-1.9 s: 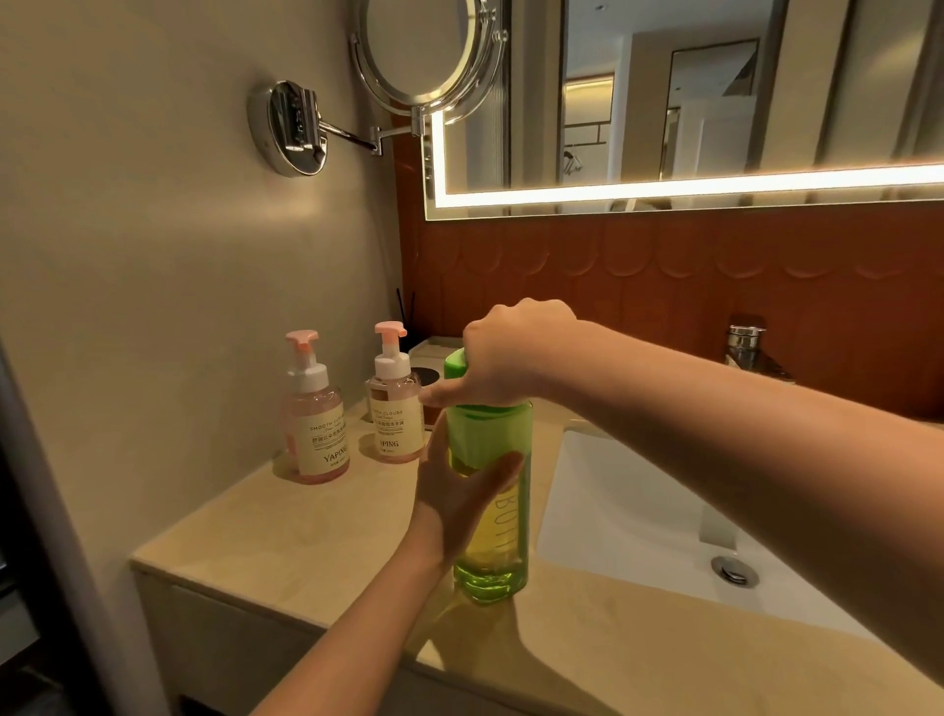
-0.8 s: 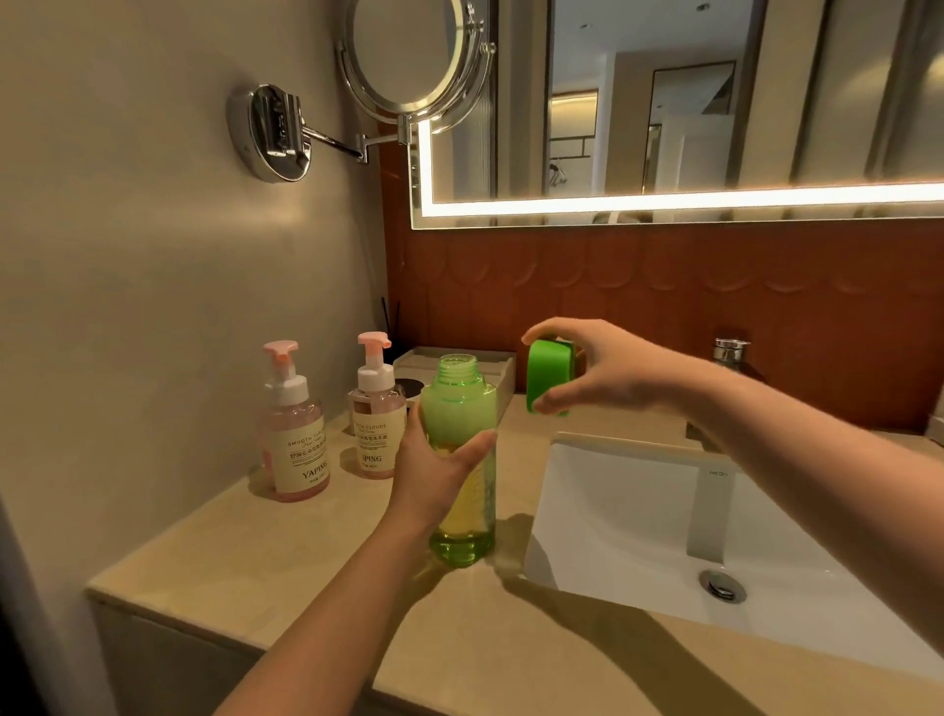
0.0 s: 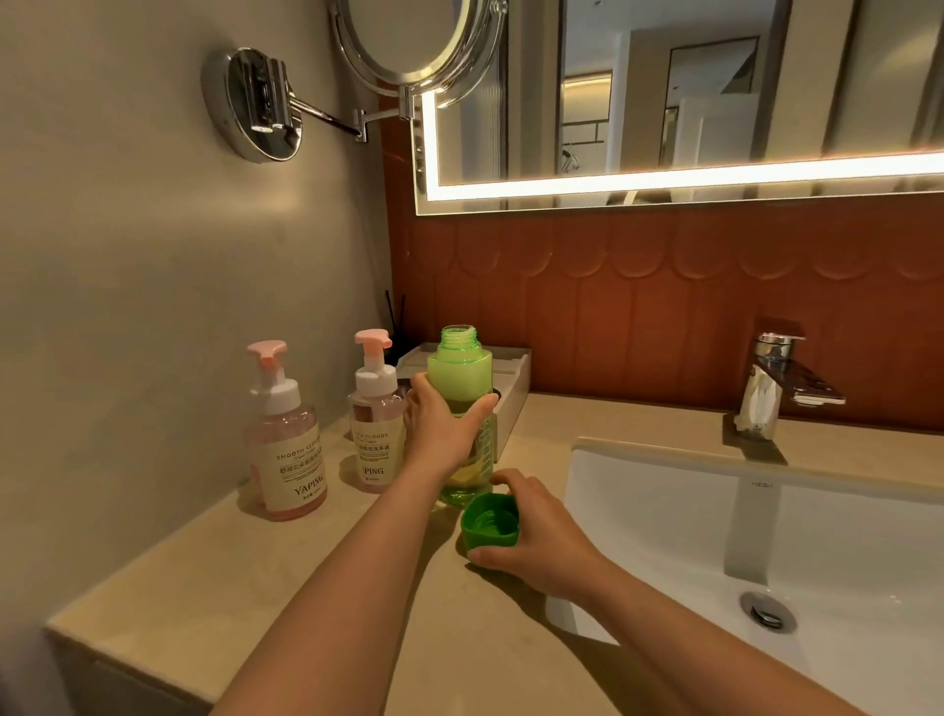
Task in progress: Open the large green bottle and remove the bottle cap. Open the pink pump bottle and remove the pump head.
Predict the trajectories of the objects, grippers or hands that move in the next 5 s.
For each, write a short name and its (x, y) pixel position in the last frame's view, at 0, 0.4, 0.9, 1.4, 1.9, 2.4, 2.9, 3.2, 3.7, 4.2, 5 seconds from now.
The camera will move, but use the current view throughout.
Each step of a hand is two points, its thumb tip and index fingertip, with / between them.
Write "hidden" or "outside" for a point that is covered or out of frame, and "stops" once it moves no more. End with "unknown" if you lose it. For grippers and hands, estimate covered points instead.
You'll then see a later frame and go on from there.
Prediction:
pink pump bottle: (378, 438) (378, 438) (380, 443) (381, 462) (384, 596) (456, 654) (463, 660) (465, 660) (470, 672) (459, 637) (462, 643)
pink and white pump head: (375, 365) (375, 365) (373, 364) (372, 376) (376, 461) (448, 491) (455, 493) (455, 493) (462, 505) (456, 486) (455, 485)
left hand: (493, 396)/(438, 369) (466, 378)/(427, 378) (396, 377)/(341, 348) (404, 418)/(369, 395) (414, 561)/(385, 461) (502, 680)/(458, 552) (491, 682)/(476, 578) (496, 686)/(481, 579) (522, 674)/(485, 549) (523, 628)/(459, 529) (527, 626)/(455, 531)
right hand: (457, 548)/(477, 472) (471, 510)/(495, 437) (492, 441)/(496, 394) (447, 444)/(443, 390) (395, 512)/(410, 430) (361, 562)/(395, 517) (392, 570)/(397, 543) (397, 581)/(397, 553) (424, 585)/(411, 480) (378, 545)/(430, 443) (391, 547)/(424, 436)

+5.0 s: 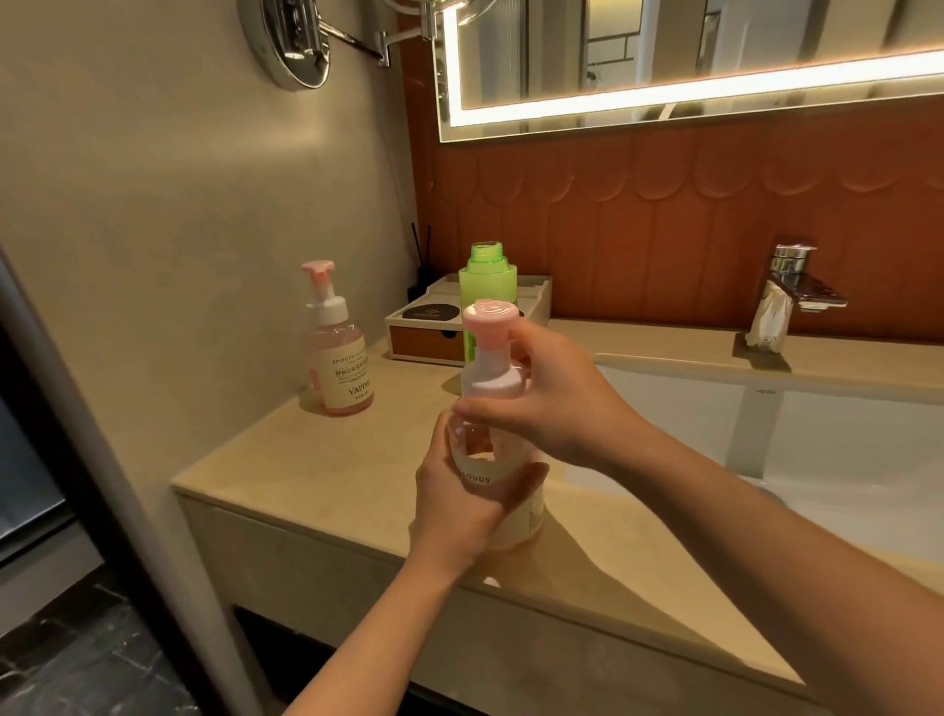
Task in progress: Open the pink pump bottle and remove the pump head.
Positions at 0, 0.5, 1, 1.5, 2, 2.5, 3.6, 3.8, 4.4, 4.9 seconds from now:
pink pump bottle: (499, 478) (496, 479) (497, 478) (499, 471) (492, 468) (464, 438) (404, 361) stops
pink and white pump head: (493, 354) (491, 356) (493, 357) (518, 303) (641, 249) (588, 310) (451, 382) (456, 391) stops
pink pump bottle: (339, 368) (339, 368) (339, 368) (339, 368) (339, 368) (339, 368) (339, 368) (339, 368) (342, 372) (366, 421)
pink and white pump head: (325, 294) (325, 294) (325, 294) (325, 294) (325, 294) (325, 294) (325, 294) (325, 294) (323, 295) (346, 325)
left hand: (550, 462)/(491, 403) (562, 471)/(494, 403) (555, 466)/(493, 402) (554, 480)/(501, 401) (540, 460)/(479, 402) (507, 432)/(438, 387) (418, 360)/(388, 346) (371, 363)/(344, 366) (356, 318)/(330, 316) (383, 360)/(360, 341)
right hand: (444, 397)/(465, 319) (435, 406)/(472, 317) (438, 405)/(476, 321) (481, 359)/(496, 274) (616, 249)/(627, 250) (558, 315)/(569, 315) (424, 393)/(457, 387) (441, 392)/(459, 377) (426, 358)/(447, 345) (446, 385)/(460, 372)

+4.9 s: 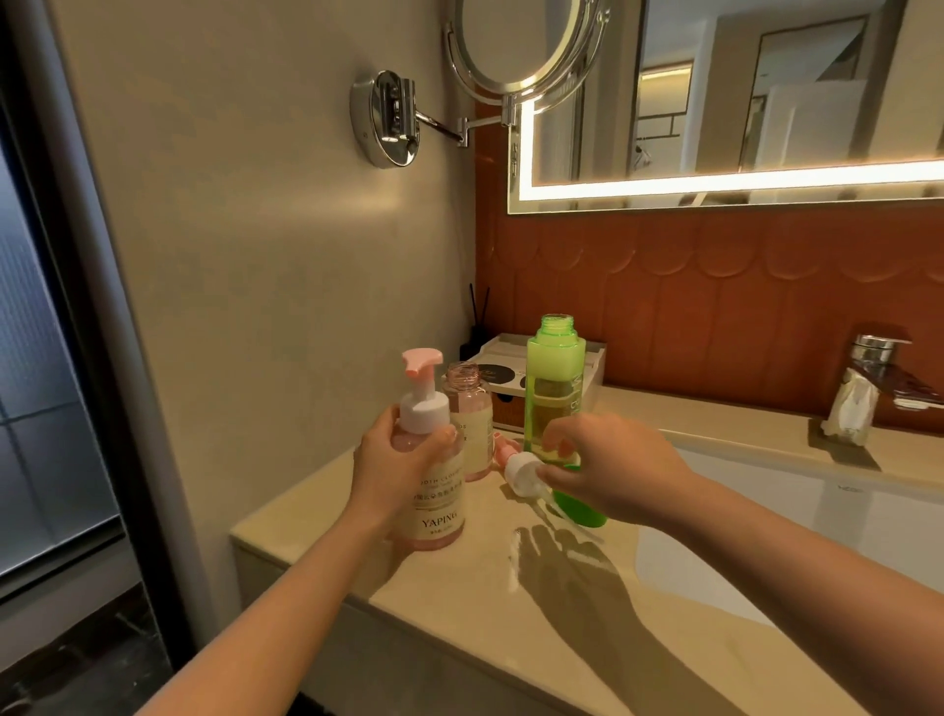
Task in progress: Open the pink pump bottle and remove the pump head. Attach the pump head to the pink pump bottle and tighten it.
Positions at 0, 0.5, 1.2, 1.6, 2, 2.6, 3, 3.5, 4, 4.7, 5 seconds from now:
pink pump bottle: (428, 489) (610, 595) (679, 620) (680, 621) (692, 636) (696, 645) (692, 639) (687, 634) (695, 641) (684, 633) (689, 626)
pink and white pump head: (423, 393) (630, 470) (724, 485) (727, 488) (772, 520) (793, 542) (814, 553) (768, 522) (790, 534) (799, 536) (900, 499)
left hand: (453, 429)/(430, 407) (645, 520)/(614, 473) (729, 655)/(683, 546) (730, 648)/(684, 543) (750, 662)/(700, 552) (780, 672)/(698, 539) (745, 658)/(696, 549) (728, 653)/(687, 553) (782, 660)/(691, 534) (735, 654)/(675, 554) (743, 656)/(694, 549)
right hand: (521, 464)/(532, 449) (583, 479)/(573, 433) (627, 518)/(635, 511) (659, 532)/(648, 516) (668, 539)/(640, 476) (726, 529)/(690, 476) (734, 557)/(725, 449) (632, 540)/(679, 463) (696, 556)/(706, 440) (663, 551)/(703, 463) (719, 499)/(764, 439)

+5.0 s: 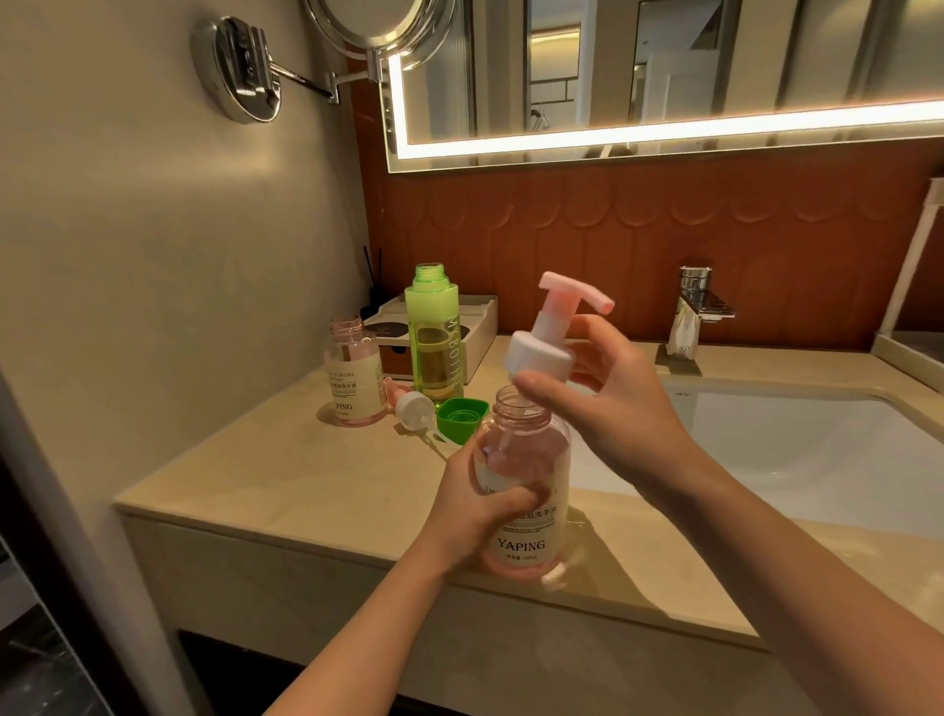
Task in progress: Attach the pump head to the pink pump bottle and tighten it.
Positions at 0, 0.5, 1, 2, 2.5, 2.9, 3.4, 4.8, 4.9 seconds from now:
large green bottle: (434, 335) (434, 335) (434, 335) (434, 335) (434, 335) (434, 335) (435, 338) (652, 371) (665, 375)
pink pump bottle: (522, 492) (522, 488) (451, 484) (279, 433) (277, 431) (284, 430) (284, 431) (473, 479) (504, 472)
pink and white pump head: (550, 328) (649, 315) (657, 331) (345, 409) (346, 419) (347, 433) stops
left hand: (546, 497)/(529, 436) (564, 500)/(534, 431) (483, 496)/(447, 412) (320, 423)/(265, 378) (315, 424)/(262, 377) (320, 423)/(274, 374) (320, 428)/(276, 379) (530, 490)/(460, 409) (546, 481)/(490, 405)
right hand: (507, 375)/(538, 327) (620, 317)/(619, 309) (640, 326)/(636, 327) (345, 433)/(363, 407) (349, 413)/(363, 377) (409, 313)/(466, 270) (402, 319)/(449, 291) (606, 369)/(640, 303) (618, 376)/(651, 308)

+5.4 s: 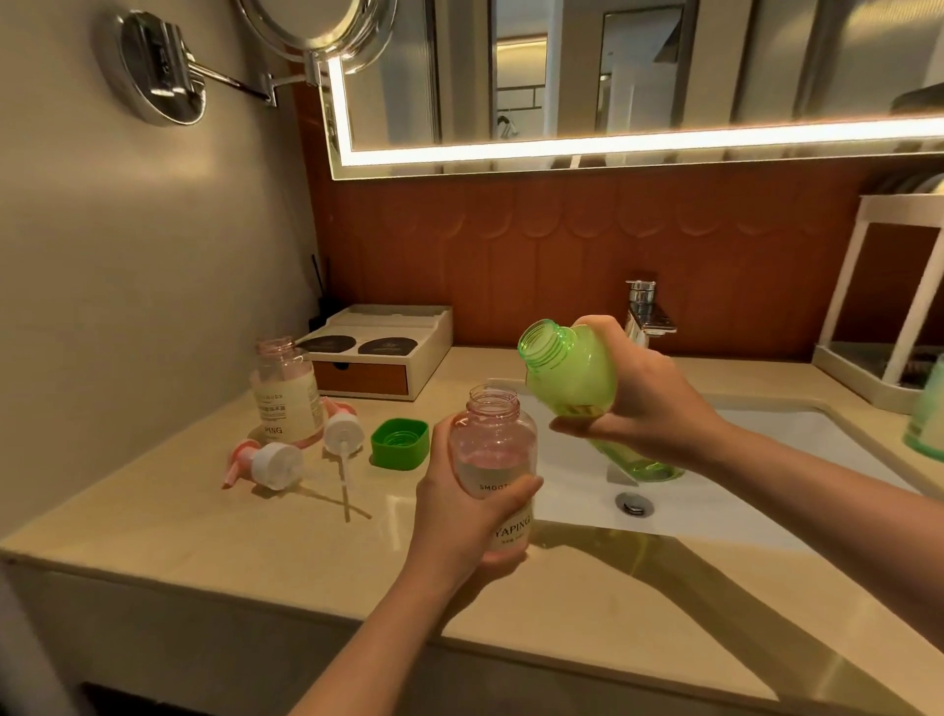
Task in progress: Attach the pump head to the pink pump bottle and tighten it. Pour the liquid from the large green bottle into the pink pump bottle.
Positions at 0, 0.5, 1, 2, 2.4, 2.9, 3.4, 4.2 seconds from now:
large green bottle: (596, 399) (584, 386) (585, 370) (597, 362) (596, 361) (597, 359) stops
right hand: (545, 428)/(564, 328) (551, 427)/(551, 325) (558, 413)/(540, 307) (566, 410)/(531, 308) (564, 408)/(529, 306) (565, 407)/(529, 308) (567, 412)/(531, 311) (569, 405)/(533, 306)

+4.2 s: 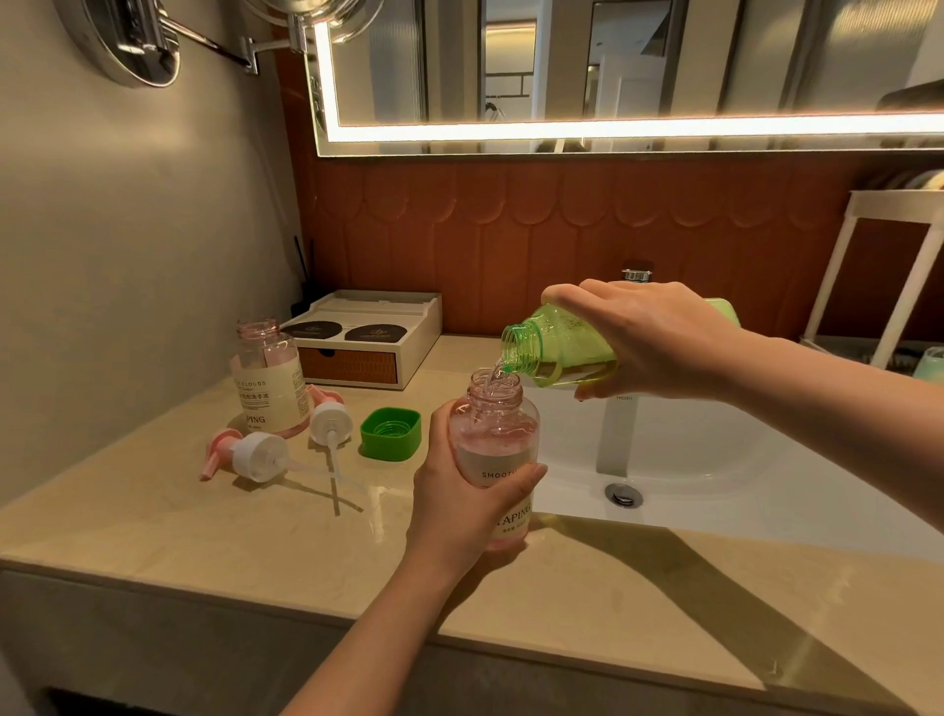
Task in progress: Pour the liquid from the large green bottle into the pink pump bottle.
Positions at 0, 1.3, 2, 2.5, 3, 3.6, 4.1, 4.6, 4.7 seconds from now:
large green bottle: (608, 340) (601, 349) (587, 400) (518, 385) (449, 371) (441, 365) (444, 371) (473, 373) (476, 374)
pink pump bottle: (496, 462) (495, 462) (491, 465) (392, 493) (180, 483) (139, 411) (152, 391) stops
left hand: (547, 470)/(488, 401) (544, 471)/(480, 395) (541, 472)/(481, 402) (442, 495)/(377, 413) (236, 473)/(164, 417) (178, 399)/(97, 373) (204, 365)/(91, 332) (299, 366)/(243, 318) (299, 362)/(257, 324)
right hand: (572, 394)/(536, 290) (561, 397)/(532, 285) (523, 405)/(550, 323) (464, 354)/(519, 301) (389, 333)/(452, 285) (381, 334)/(442, 285) (387, 345)/(443, 294) (418, 352)/(467, 296) (422, 353)/(469, 296)

